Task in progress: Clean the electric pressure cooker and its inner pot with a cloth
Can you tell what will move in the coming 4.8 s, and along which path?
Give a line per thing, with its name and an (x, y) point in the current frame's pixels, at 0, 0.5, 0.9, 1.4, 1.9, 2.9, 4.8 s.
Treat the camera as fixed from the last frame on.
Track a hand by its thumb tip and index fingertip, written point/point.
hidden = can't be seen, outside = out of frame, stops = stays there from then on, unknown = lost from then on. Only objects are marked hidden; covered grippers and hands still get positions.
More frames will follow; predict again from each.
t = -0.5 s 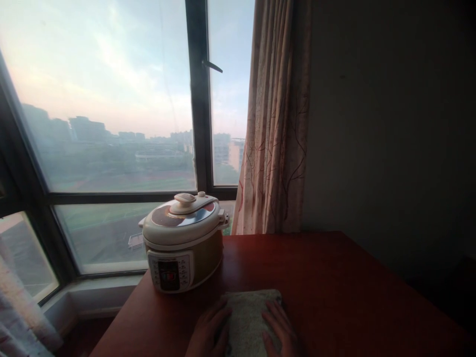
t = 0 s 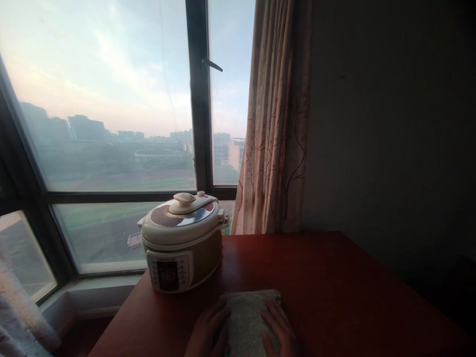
white and brown electric pressure cooker: (182, 244) (182, 244) (182, 244) (182, 244) (182, 244) (182, 244) (221, 245)
left hand: (225, 328)/(231, 311) (226, 327)/(231, 311) (226, 328)/(231, 311) (226, 328)/(231, 311) (226, 328)/(231, 312) (226, 329)/(231, 311) (184, 221)/(192, 224)
right hand: (264, 332)/(259, 315) (264, 332)/(259, 315) (264, 332)/(259, 315) (264, 333)/(259, 316) (265, 334)/(259, 316) (264, 335)/(259, 316) (261, 212)/(258, 212)

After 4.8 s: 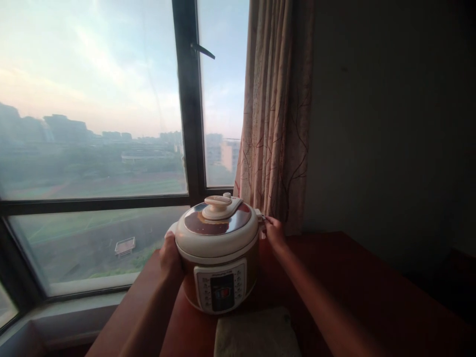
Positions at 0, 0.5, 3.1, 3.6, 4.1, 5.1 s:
white and brown electric pressure cooker: (218, 257) (242, 254) stops
beige patterned cloth: (253, 335) (253, 335) (257, 355) (258, 351) (260, 350) (312, 220)
left hand: (172, 231)/(182, 235) (200, 227)/(210, 231) (220, 354)/(225, 344) outside/(239, 355) outside (199, 248)/(205, 248)
right hand: (261, 216)/(258, 216) (286, 221)/(282, 219) unknown

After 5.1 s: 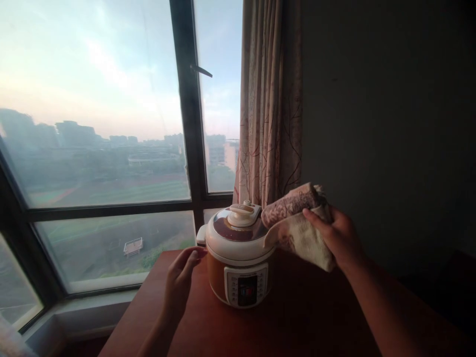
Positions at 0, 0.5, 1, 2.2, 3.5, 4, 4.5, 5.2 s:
white and brown electric pressure cooker: (240, 257) (240, 259) (240, 261) hidden (241, 282) (243, 282) (244, 282) (244, 278)
beige patterned cloth: (301, 226) (236, 219) (229, 206) (248, 245) (257, 242) (233, 244) (234, 249) (273, 235)
left hand: (200, 252)/(205, 252) (204, 231)/(202, 228) (207, 233)/(212, 237) unknown
right hand: (302, 210)/(306, 217) (243, 227)/(235, 216) (231, 210)/(230, 206) (247, 279)/(236, 240) (260, 278)/(255, 238) (199, 267)/(205, 238) (214, 286)/(212, 246) (270, 231)/(262, 220)

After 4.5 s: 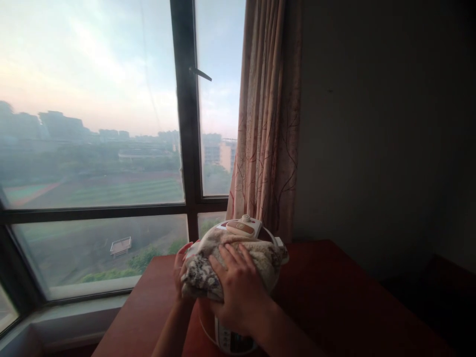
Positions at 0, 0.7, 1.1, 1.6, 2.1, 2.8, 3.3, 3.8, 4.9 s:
white and brown electric pressure cooker: (237, 292) (237, 287) (236, 285) (235, 285) (234, 284) (234, 278) (234, 284) stops
beige patterned cloth: (229, 260) (268, 244) (254, 218) (250, 221) (266, 244) (226, 288) (273, 243) (248, 211) hidden
left hand: (193, 253)/(191, 245) (195, 254)/(194, 245) (192, 253)/(194, 245) (191, 251)/(195, 243) (192, 251)/(195, 244) (195, 255)/(199, 255) (192, 252)/(195, 245) stops
right hand: (208, 300)/(207, 257) (265, 240)/(257, 229) (255, 222)/(253, 220) (252, 227)/(248, 213) (261, 266)/(251, 237) (209, 320)/(189, 302) (271, 241)/(265, 228) (237, 202)/(241, 207) unknown

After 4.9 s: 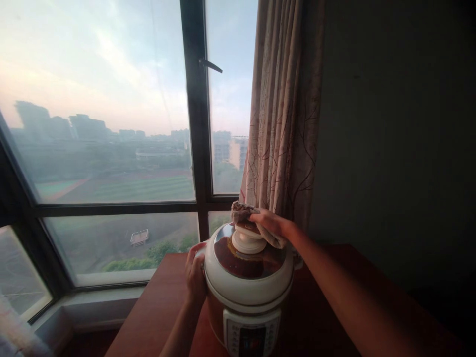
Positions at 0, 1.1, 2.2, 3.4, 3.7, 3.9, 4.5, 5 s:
beige patterned cloth: hidden (287, 254) (273, 267) (258, 213) (239, 215) (260, 223) (241, 222) (281, 241)

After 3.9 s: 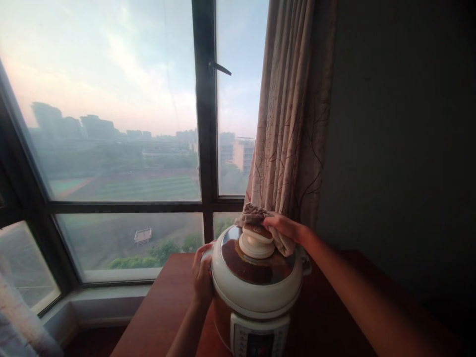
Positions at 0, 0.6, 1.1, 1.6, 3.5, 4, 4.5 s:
beige patterned cloth: (267, 225) (247, 223) (288, 244) (292, 254) hidden (199, 288) (195, 291)
right hand: (261, 224)/(262, 227) (241, 218)/(245, 222) (279, 251)/(269, 240) (289, 258)/(275, 233) (234, 263)/(227, 259) (249, 234)/(239, 233) unknown

